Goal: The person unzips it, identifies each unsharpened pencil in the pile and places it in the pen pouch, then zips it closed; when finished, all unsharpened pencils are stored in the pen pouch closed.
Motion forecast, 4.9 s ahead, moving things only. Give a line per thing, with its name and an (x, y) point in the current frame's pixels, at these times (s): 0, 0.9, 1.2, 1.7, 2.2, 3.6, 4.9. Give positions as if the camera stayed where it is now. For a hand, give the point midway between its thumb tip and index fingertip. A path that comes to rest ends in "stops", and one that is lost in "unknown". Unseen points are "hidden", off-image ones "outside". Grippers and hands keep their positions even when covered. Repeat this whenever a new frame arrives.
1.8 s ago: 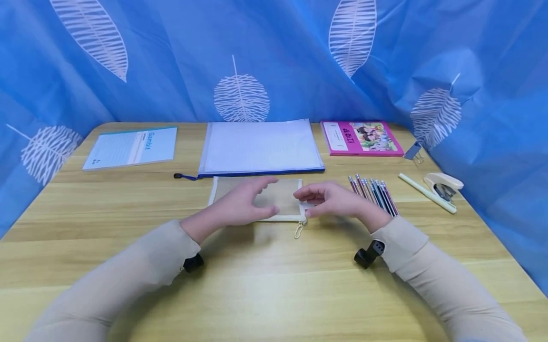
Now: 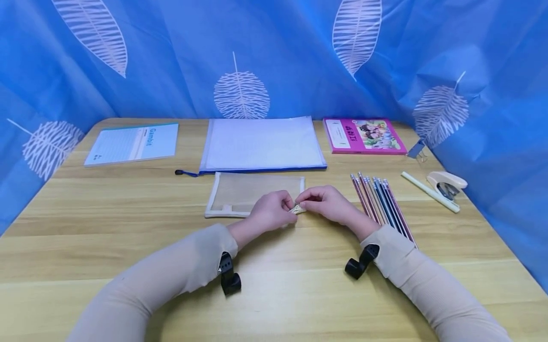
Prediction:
translucent mesh pen pouch: (255, 195) (256, 196) (256, 196) (258, 192) (256, 195) (261, 197) (244, 192)
left hand: (294, 216) (293, 206) (289, 205) (251, 214) (191, 217) (256, 208) (232, 188)
right hand: (298, 204) (298, 207) (298, 207) (299, 207) (304, 206) (305, 206) (404, 194)

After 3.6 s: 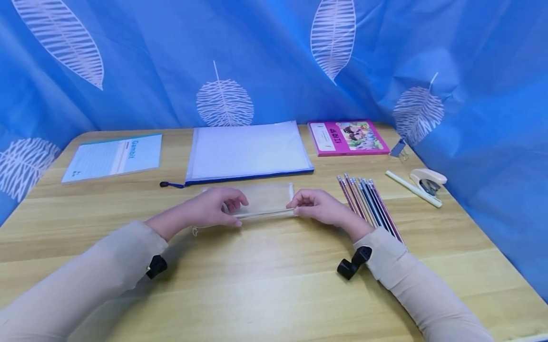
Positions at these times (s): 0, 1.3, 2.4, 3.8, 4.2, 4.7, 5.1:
translucent mesh pen pouch: (248, 204) (231, 201) (237, 203) (251, 217) stops
red unsharpened pencil: (387, 212) (387, 212) hidden (264, 212) (261, 213) (262, 217) (255, 215)
left hand: (244, 215) (218, 197) (225, 197) (247, 212) stops
right hand: (293, 210) (388, 193) unknown

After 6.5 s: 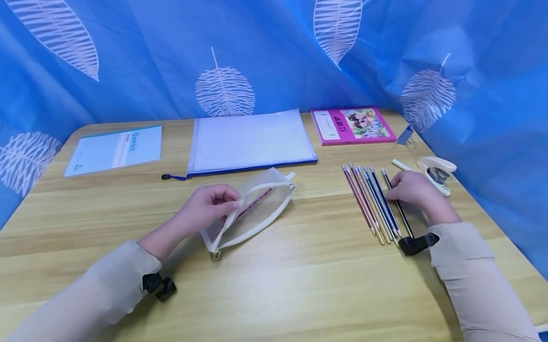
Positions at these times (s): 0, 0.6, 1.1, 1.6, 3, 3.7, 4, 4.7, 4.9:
dark unsharpened pencil: (398, 204) (382, 179) (324, 187) (269, 214) (250, 207) stops
yellow unsharpened pencil: (378, 205) (378, 205) (378, 205) (378, 205) hidden (379, 207) (381, 207) (375, 191) (369, 177)
right hand: (394, 192) (390, 166) (334, 181) (276, 207) (354, 179) (370, 191) (370, 191) (374, 186) (371, 168)

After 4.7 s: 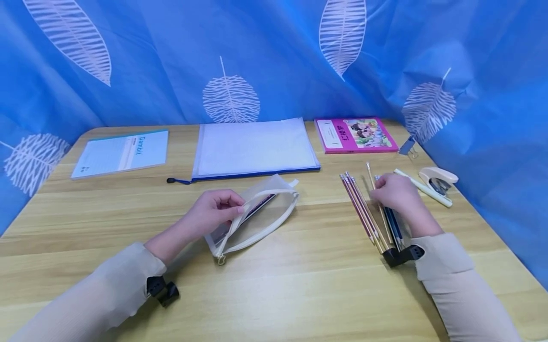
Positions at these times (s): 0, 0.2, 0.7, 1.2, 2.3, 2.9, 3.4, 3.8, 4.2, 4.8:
yellow unsharpened pencil: (378, 199) (372, 185) (322, 190) (277, 209) (266, 212) (264, 214) (265, 214) (265, 213) (263, 214) hidden
left hand: (243, 210) (243, 210) (244, 210) (247, 210) (247, 211) (258, 206) (268, 197) (264, 194) (269, 196) (257, 195)
right hand: (376, 194) (374, 175) (331, 184) (286, 205) (263, 213) (261, 213) (261, 211) (261, 211) (260, 211) (311, 198)

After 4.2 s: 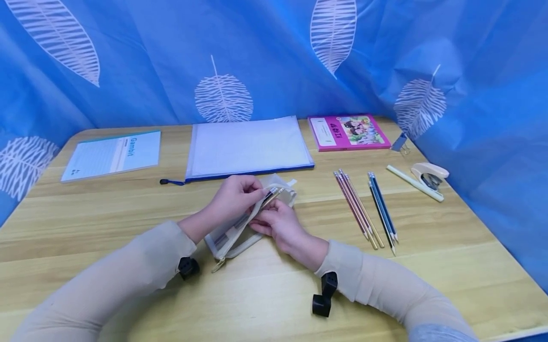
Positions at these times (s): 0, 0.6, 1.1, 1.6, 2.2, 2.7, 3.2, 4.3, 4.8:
yellow unsharpened pencil: (364, 210) (363, 210) (363, 210) (364, 211) (356, 193) (308, 196) (271, 208) (257, 208) hidden
left hand: (263, 195) (251, 195) stops
right hand: (254, 210) (305, 196) (360, 193) (359, 200) (356, 177) (315, 186) (275, 206) (309, 193) (345, 195)

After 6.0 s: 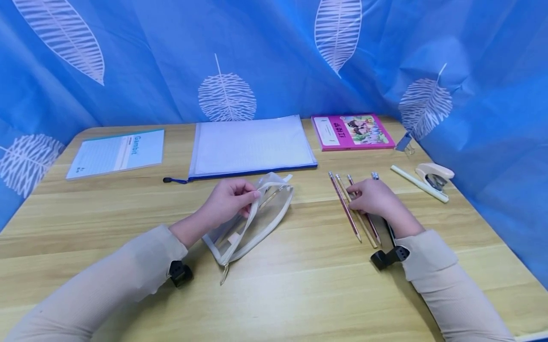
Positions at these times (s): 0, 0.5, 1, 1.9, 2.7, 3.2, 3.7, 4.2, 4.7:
translucent mesh pen pouch: (247, 218) (248, 218) (248, 219) (249, 221) (249, 221) (248, 221) (247, 222) (248, 212) (244, 198)
yellow unsharpened pencil: (357, 212) (347, 191) (308, 199) (270, 210) (268, 207) (267, 207) (261, 206) hidden hidden
left hand: (258, 197) (259, 197) (260, 198) (264, 198) (264, 200) (265, 199) (263, 199) (256, 182) (246, 171)
right hand: (351, 198) (348, 180) (313, 192) (259, 216) (255, 215) (262, 209) (264, 208) (252, 237) (229, 243)

